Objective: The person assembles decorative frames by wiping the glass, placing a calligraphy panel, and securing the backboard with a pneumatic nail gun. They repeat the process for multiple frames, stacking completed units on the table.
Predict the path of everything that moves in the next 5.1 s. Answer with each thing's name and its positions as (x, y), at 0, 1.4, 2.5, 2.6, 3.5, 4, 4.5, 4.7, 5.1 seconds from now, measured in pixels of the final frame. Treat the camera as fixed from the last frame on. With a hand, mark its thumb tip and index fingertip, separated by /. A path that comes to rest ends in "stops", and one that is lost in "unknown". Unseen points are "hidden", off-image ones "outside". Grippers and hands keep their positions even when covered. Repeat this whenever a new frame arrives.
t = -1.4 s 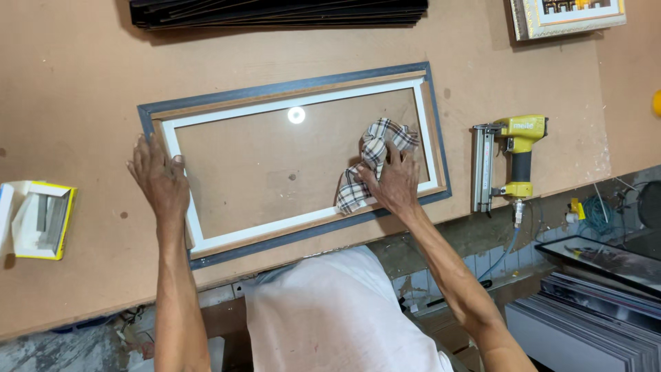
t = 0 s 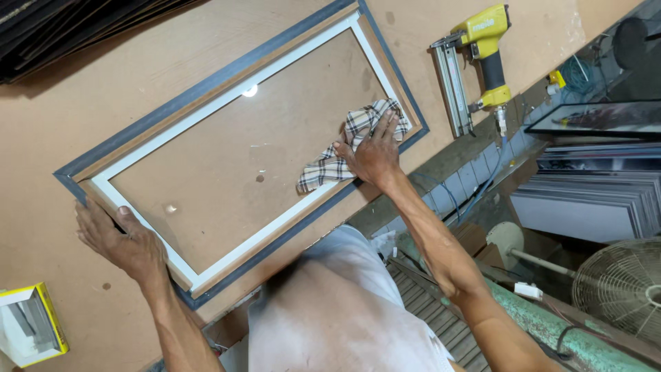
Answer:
plaid cloth: (351, 145) (323, 167) (256, 143) (209, 170) (227, 134) outside stops
left hand: (124, 210)/(88, 199) (110, 189)/(90, 170) (112, 205)/(98, 184) (113, 202)/(98, 181) (247, 178)/(225, 146) outside outside outside outside
right hand: (339, 147)/(372, 131) (349, 158)/(319, 175) (248, 170)/(219, 108) (194, 201)/(157, 153) (234, 121)/(207, 133) outside outside outside outside

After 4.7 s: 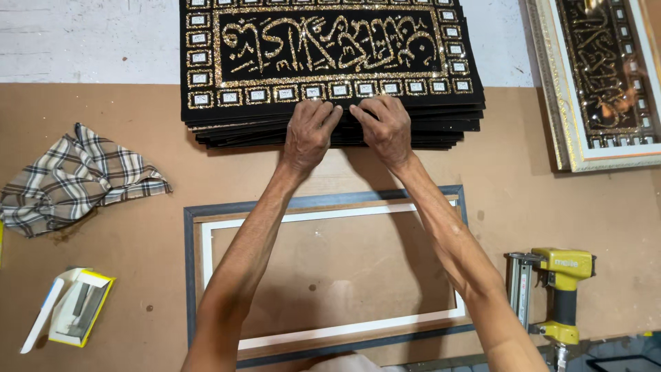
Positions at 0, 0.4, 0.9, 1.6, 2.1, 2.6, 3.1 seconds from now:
black and gold calligraphy panel: (327, 48) (327, 48) (327, 48) (357, 45) (368, 70) (488, 20) (378, 213)
left hand: (327, 120)/(336, 109) (336, 112)/(338, 94) (322, 45)/(312, 38) outside/(307, 19) (327, 6)/(317, 12) (195, 72)/(203, 45) (290, 315)/(291, 284)
right hand: (360, 112)/(353, 107) (418, 125)/(420, 116) (370, 144)/(369, 135) (332, 128)/(330, 121) (345, 116)/(353, 103) (537, 120)/(549, 83) (408, 186)/(375, 179)

